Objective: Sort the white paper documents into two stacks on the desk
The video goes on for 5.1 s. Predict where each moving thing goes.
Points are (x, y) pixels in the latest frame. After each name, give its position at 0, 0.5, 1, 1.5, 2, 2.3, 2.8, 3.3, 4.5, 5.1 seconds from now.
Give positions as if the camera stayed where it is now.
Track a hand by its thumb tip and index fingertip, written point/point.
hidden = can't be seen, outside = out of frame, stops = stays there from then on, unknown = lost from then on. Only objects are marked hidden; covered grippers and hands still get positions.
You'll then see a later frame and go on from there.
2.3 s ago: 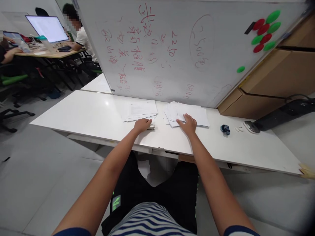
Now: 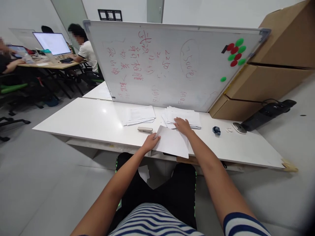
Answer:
white printed paper sheets: (172, 141) (171, 139) (169, 139) (170, 137) (172, 135) (171, 138) (172, 136) (172, 143) (159, 135) (160, 136)
left hand: (160, 136)/(160, 138) (159, 135)/(160, 138) (155, 131)/(159, 135) (160, 135)/(160, 136) (163, 135)/(163, 133) (163, 138)/(163, 138) (162, 137)/(161, 137) (160, 141)/(159, 140) (151, 125)/(151, 122) (150, 125)/(150, 123)
right hand: (175, 123)/(174, 119) (177, 119)/(176, 120) (162, 150)/(158, 146) (165, 149)/(164, 142) (181, 138)/(182, 133) (178, 141)/(178, 139) (181, 142)/(180, 140) (183, 149)/(181, 146) (168, 139)/(167, 138) (167, 140)/(166, 139)

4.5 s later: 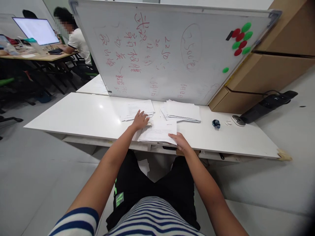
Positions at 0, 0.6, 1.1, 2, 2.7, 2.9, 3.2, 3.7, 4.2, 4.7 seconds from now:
white printed paper sheets: (159, 130) (160, 131) (170, 129) (179, 129) (163, 104) (139, 100) (141, 108) stops
left hand: (150, 120)/(150, 117) (150, 120)/(150, 118) (147, 116)/(145, 110) (149, 118)/(149, 119) (149, 118)/(149, 118) (149, 118)/(149, 118) (149, 118)/(149, 118) (148, 118)/(149, 119) (148, 118)/(149, 119) (172, 119)/(173, 117)
right hand: (169, 134)/(167, 133) (167, 135)/(167, 134) (178, 133)/(178, 132) (187, 133)/(187, 131) (168, 109)/(168, 108) (147, 102)/(149, 102) (151, 107)/(154, 101) (174, 119)/(177, 114) (182, 115)/(187, 111) (183, 115)/(188, 110)

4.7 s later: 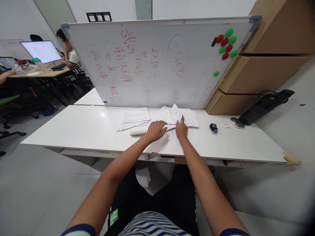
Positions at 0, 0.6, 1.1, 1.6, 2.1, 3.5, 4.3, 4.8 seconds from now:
blank white paper sheets: (181, 116) (179, 116) (180, 116) (179, 116) (167, 147) (167, 143) (162, 139) (161, 140)
left hand: (165, 127)/(166, 124) (175, 114)/(170, 115) (173, 121)/(169, 118) (177, 117)/(176, 121) (157, 147)/(158, 149) (152, 137)/(156, 143) (152, 139)/(152, 136) (151, 140)/(151, 137)
right hand: (178, 121)/(182, 116) (178, 120)/(176, 120) (180, 120)/(178, 122) (179, 122)/(177, 122) (178, 158)/(176, 145) (153, 152)/(152, 151) (174, 141)/(175, 138) (172, 144)/(172, 142)

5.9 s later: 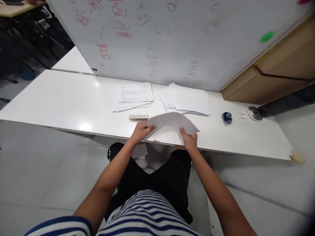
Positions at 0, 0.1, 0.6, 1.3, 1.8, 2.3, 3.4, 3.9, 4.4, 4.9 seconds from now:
blank white paper sheets: (171, 125) (171, 127) (173, 123) (172, 119) (168, 116) (179, 135) (168, 142) (168, 146) (161, 144) (160, 144)
beige stapler: (139, 117) (139, 117) (139, 117) (139, 117) (139, 117) (140, 120) (143, 121) (144, 123) stops
left hand: (154, 128)/(155, 128) (156, 127)/(156, 129) (155, 130)/(156, 125) (156, 128)/(154, 126) (154, 129)/(152, 125) (147, 118)/(145, 117) (147, 117)/(146, 111) (146, 116)/(147, 111) (148, 118)/(148, 113) (149, 119)/(149, 114)
right hand: (180, 130)/(180, 128) (180, 130)/(181, 128) (180, 130)/(181, 128) (183, 129)/(183, 124) (171, 130)/(173, 127) (187, 149)/(188, 144) (177, 155)/(177, 152) (175, 157)/(176, 154) (169, 154)/(170, 151) (167, 154)/(168, 152)

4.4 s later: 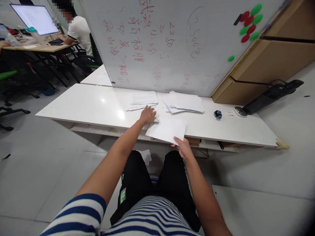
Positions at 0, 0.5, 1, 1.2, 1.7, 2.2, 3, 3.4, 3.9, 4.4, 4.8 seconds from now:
blank white paper sheets: (167, 130) (166, 131) (172, 132) (178, 132) (178, 134) (154, 101) (144, 100) stops
right hand: (173, 137)/(174, 136) (172, 138)/(172, 137) (179, 139)/(180, 139) (186, 141)/(186, 140) (185, 141)/(186, 140) (163, 105)/(164, 103) (178, 108)/(180, 106) stops

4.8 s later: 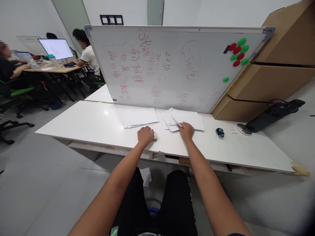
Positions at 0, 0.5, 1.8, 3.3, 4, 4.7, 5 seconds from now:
loose bunch of white paper sheets: (188, 120) (188, 120) (187, 120) (189, 118) (197, 114) (218, 149) (213, 157)
left hand: (152, 130)/(151, 131) (152, 130)/(151, 130) (152, 130)/(152, 130) (177, 123)/(176, 121) (188, 121)/(185, 121) (154, 134)/(150, 130) (153, 137)/(152, 132)
right hand: (179, 125)/(179, 124) (180, 124)/(180, 124) (177, 123)/(180, 123) (189, 120)/(188, 121) (198, 120)/(198, 114) (233, 155)/(232, 151) (229, 162)/(228, 158)

